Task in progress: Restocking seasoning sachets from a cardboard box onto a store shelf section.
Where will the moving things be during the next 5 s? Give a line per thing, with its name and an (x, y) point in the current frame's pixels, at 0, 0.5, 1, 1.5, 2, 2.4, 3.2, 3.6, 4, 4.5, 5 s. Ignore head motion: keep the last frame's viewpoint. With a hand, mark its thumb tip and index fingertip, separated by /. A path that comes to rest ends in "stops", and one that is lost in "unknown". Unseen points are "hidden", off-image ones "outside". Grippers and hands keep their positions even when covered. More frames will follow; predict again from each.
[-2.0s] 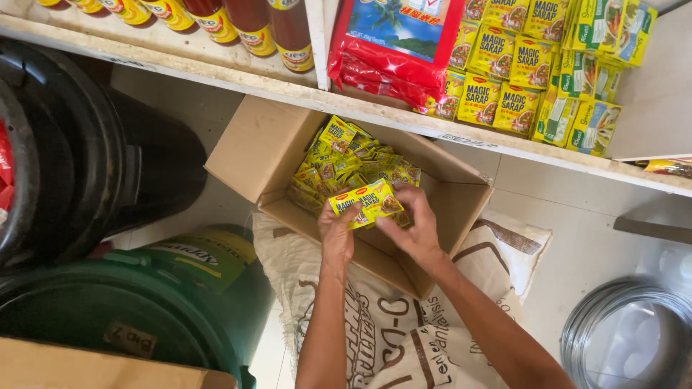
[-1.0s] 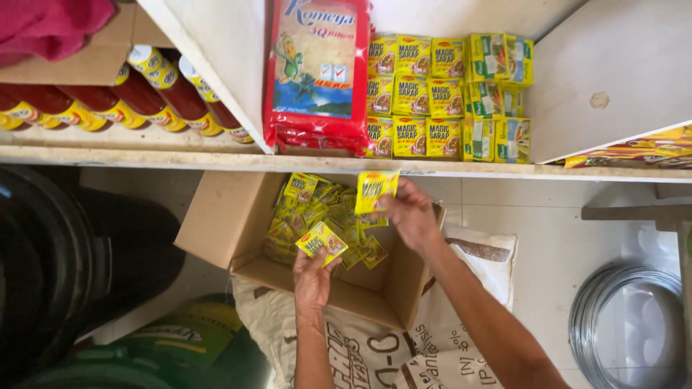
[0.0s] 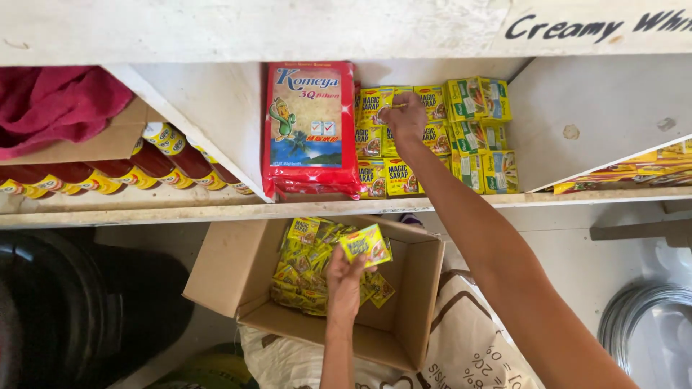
yellow Magic Sarap sachet: (365, 246) (383, 212) (383, 211) (381, 207) (424, 112) (431, 98) (430, 98) (427, 103) (427, 103) (427, 103) hidden
left hand: (364, 254)/(358, 238) (384, 221)/(376, 203) (383, 221)/(375, 202) (379, 214)/(371, 197) (394, 222)/(375, 201) (397, 223)/(375, 200) (399, 225)/(376, 201) (399, 226)/(377, 201) (398, 230)/(375, 204) (329, 267)/(311, 250) (286, 293)/(280, 274)
right hand: (382, 113)/(395, 101) (382, 113)/(395, 105) (378, 109)/(389, 99) (389, 191)/(386, 173) (417, 117)/(422, 101) (413, 104)/(422, 90) (412, 102)/(419, 90) (391, 125)/(384, 107) (393, 128)/(386, 107) (399, 207)/(399, 199) (350, 276)/(349, 256)

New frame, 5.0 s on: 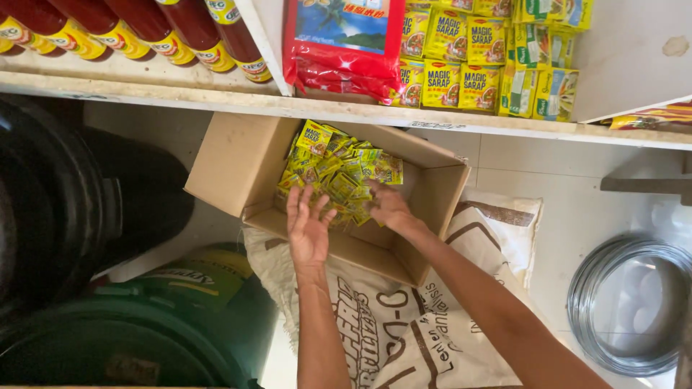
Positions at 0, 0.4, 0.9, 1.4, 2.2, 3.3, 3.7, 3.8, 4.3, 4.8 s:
yellow Magic Sarap sachet: hidden hidden hidden hidden hidden (365, 190) (366, 189) (363, 192) (346, 197) (365, 203)
yellow Magic Sarap sachet: hidden hidden hidden hidden hidden hidden hidden (362, 205) (341, 219) (357, 225)
left hand: (302, 207)/(295, 187) (295, 207)/(294, 182) (294, 208)/(295, 181) (291, 208)/(295, 179) (287, 208)/(294, 178) (294, 202)/(302, 171) (297, 202)/(305, 172) (299, 200)/(306, 173) (317, 204)/(337, 184) (339, 211)/(354, 191)
right hand: (366, 200)/(367, 179) (360, 215)/(360, 209) (364, 224)/(357, 216) (362, 240)/(355, 229) (371, 231)/(368, 222) (367, 205)/(372, 200) (367, 201)/(368, 197) (366, 198)/(369, 195) (362, 229)/(346, 218) (389, 221)/(383, 211)

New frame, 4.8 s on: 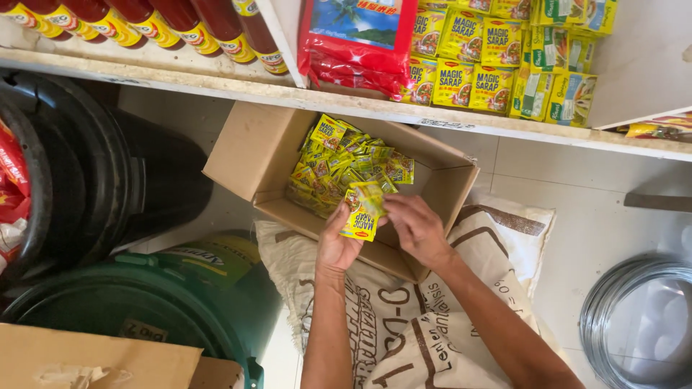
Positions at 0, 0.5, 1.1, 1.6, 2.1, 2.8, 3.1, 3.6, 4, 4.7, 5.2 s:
yellow Magic Sarap sachet: (369, 198) (412, 191) (418, 206) (414, 211) (419, 210) (489, 112) (514, 33) (505, 5) (509, 4) outside outside
yellow Magic Sarap sachet: (359, 219) (356, 211) (369, 207) (392, 218) (379, 208) (397, 175) (413, 178) (417, 181) (415, 186) (400, 185) (402, 180)
left hand: (343, 204)/(359, 187) (350, 207)/(350, 186) (375, 213)/(356, 187) (389, 206)/(396, 199) (392, 208)/(379, 193) (403, 181)/(382, 155) (415, 186)/(389, 155) (417, 186)/(403, 161) (414, 191)/(400, 166) (395, 191)/(379, 165) (396, 186)/(379, 160)
right hand: (390, 217)/(385, 206) (433, 197)/(428, 189) (437, 205)/(435, 196) (434, 207)/(435, 196) (421, 214)/(424, 199) (491, 132)/(502, 111) (517, 54)/(536, 41) (507, 26)/(519, 7) (497, 40)/(500, 18) (458, 140)/(459, 130) (417, 189)/(414, 181)

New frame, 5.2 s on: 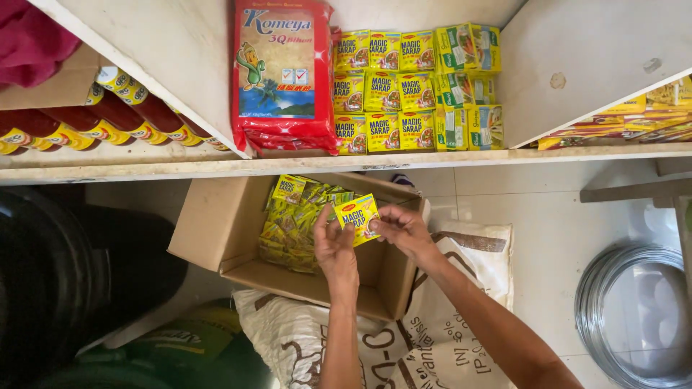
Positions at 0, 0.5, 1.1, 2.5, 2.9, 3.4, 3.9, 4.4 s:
yellow Magic Sarap sachet: (359, 219) (357, 224) (375, 110) (385, 94) stops
left hand: (352, 227)/(332, 207) (350, 227)/(330, 210) (348, 235)/(328, 218) (349, 245)/(331, 227) (345, 247)/(328, 230) (339, 251)/(321, 235) (289, 258)/(264, 250) (289, 225)/(274, 212)
right hand: (373, 226)/(370, 218) (371, 231)/(369, 217) (383, 123)/(394, 105) (373, 127)/(372, 109) (381, 124)/(388, 101) (392, 134)/(396, 114) (378, 245)/(384, 242) (378, 247)/(384, 245)

